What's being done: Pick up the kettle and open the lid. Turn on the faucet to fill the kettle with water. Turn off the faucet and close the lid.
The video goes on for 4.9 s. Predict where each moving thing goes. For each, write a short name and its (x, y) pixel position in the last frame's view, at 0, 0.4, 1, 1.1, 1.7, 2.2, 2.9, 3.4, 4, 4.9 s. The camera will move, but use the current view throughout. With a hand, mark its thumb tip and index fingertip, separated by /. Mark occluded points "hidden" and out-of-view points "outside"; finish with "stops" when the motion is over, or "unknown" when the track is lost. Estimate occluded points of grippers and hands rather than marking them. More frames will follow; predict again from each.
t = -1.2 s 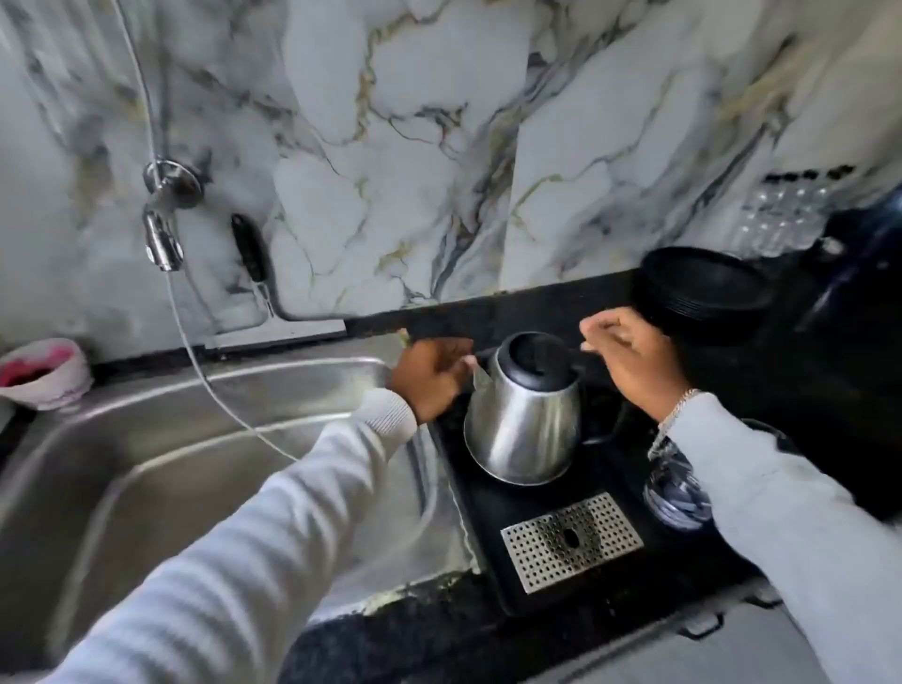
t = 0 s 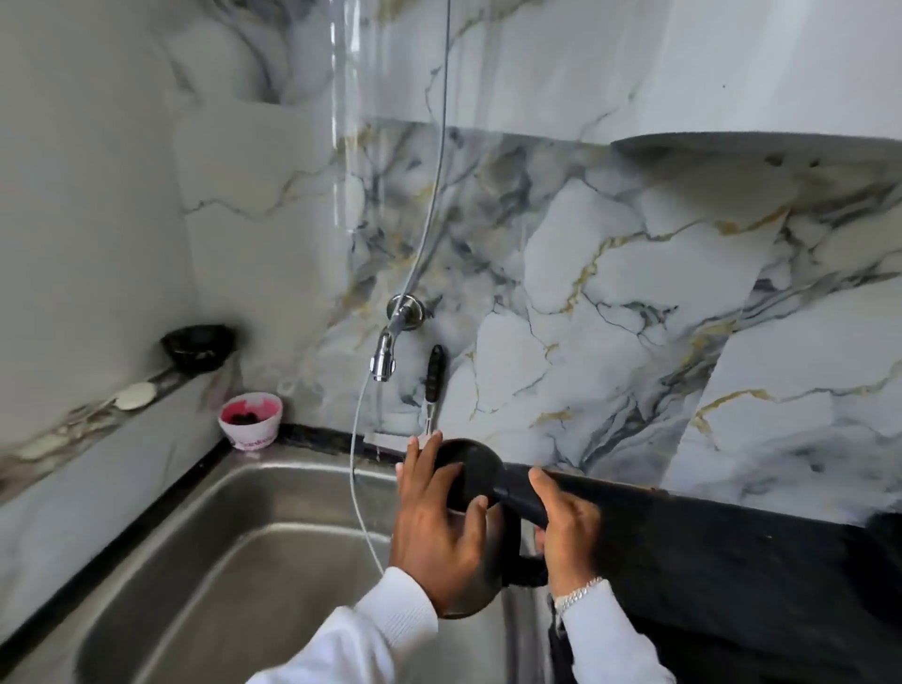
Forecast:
steel kettle with black lid and handle: (475, 536) (400, 487) (361, 454) (369, 475) (365, 458) (364, 453) (367, 460) (371, 462) (391, 477) (443, 537)
left hand: (482, 498)/(466, 469) (424, 457)/(450, 438) (419, 405)/(403, 362) (381, 384)/(379, 352) (370, 367)/(372, 364) (372, 367)/(375, 363) (370, 357)/(381, 355) (395, 358)/(371, 361) (403, 400)/(410, 372) (420, 463)/(430, 437)
right hand: (530, 475)/(529, 518) (454, 453)/(447, 485) (389, 429)/(394, 446) (433, 455)/(433, 478) (428, 436)/(426, 461) (429, 432)/(425, 450) (430, 436)/(426, 454) (433, 438)/(431, 453) (450, 441)/(453, 477) (519, 471)/(521, 518)

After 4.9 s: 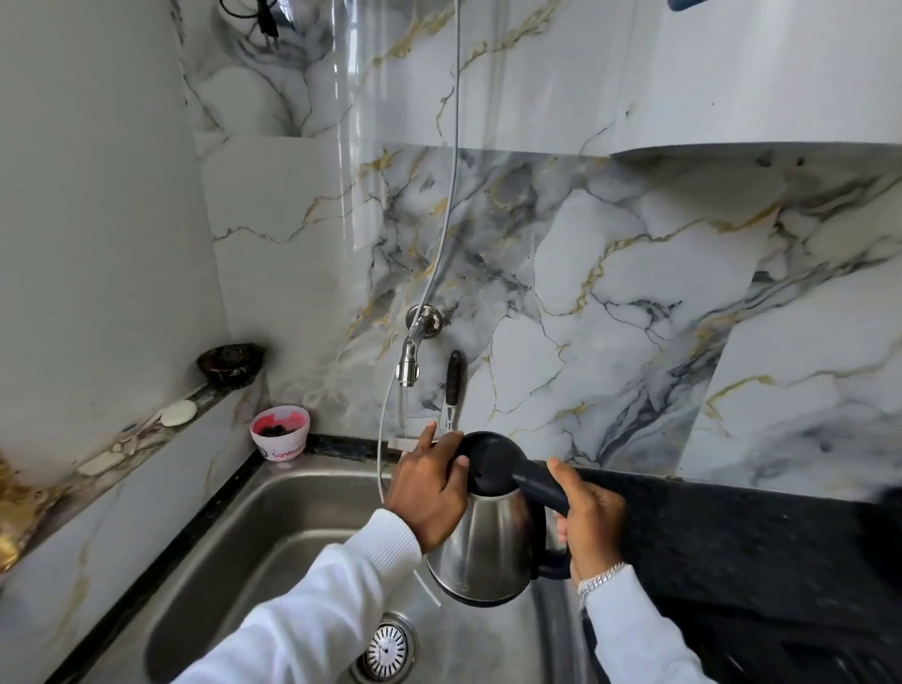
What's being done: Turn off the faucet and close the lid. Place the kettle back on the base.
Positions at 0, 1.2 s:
steel kettle with black lid and handle: (485, 526) (749, 676)
left hand: (460, 458)/(465, 435) (677, 584)/(717, 582)
right hand: (549, 461)/(554, 506) (859, 618)/outside

